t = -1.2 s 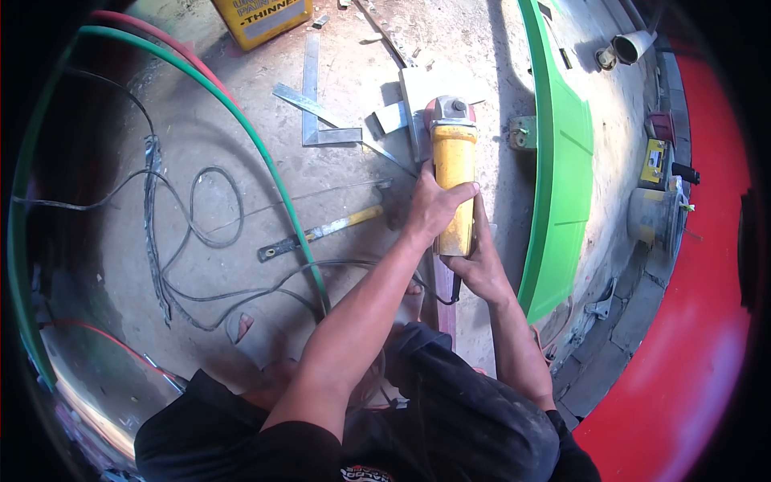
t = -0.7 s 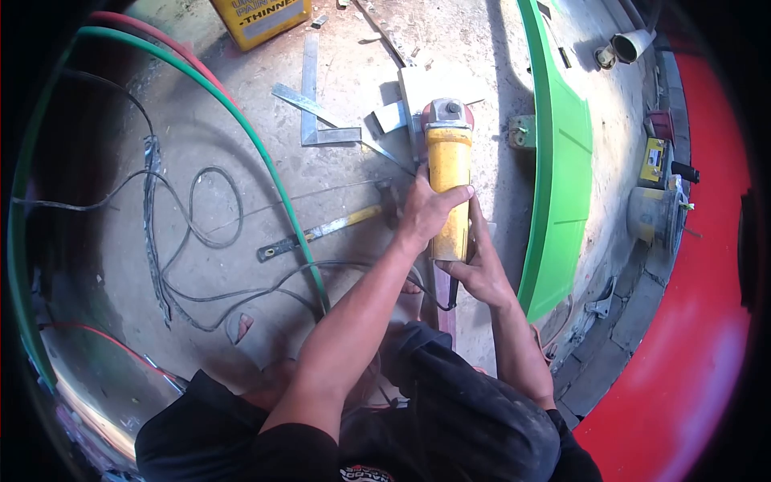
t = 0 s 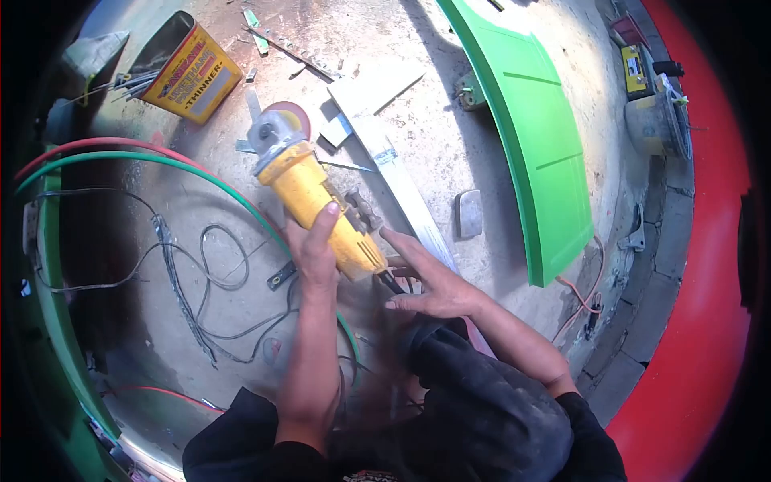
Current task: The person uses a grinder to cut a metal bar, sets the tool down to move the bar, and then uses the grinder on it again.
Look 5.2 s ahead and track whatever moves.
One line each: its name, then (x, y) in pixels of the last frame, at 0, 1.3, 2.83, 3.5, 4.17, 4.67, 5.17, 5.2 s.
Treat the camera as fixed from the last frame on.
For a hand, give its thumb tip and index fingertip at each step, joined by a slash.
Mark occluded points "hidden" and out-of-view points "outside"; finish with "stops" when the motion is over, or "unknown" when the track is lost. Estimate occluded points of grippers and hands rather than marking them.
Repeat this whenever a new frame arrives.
yellow angle grinder: (308, 195) (161, 327) (170, 377) stops
long silver metal bar: (407, 199) (421, 199) (439, 172) (439, 186) hidden hidden (482, 345) (481, 345)
dark flat metal strip: (178, 289) hidden (176, 258) (180, 256) hidden hidden hidden hidden
left hand: (327, 204)/(315, 184) (194, 317)/(152, 306) (183, 305)/(176, 302) (198, 297)/(180, 304) unknown
right hand: (390, 307)/(384, 230) (452, 316)/(472, 294) (479, 326)/(500, 309) (475, 325)/(496, 307) unknown

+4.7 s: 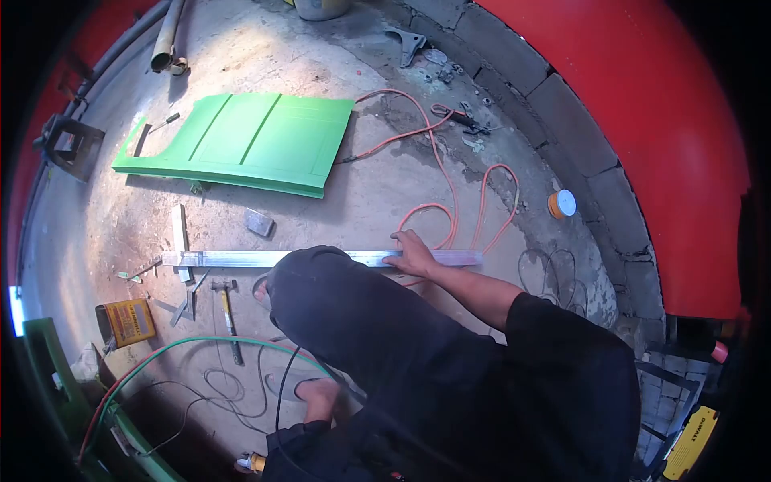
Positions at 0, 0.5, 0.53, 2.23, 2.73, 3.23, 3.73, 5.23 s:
long silver metal bar: hidden (392, 259) (393, 260) (282, 258) (282, 259) (279, 239) (370, 229) (437, 237)
dark flat metal strip: hidden (79, 352) (69, 332) hidden hidden hidden hidden hidden

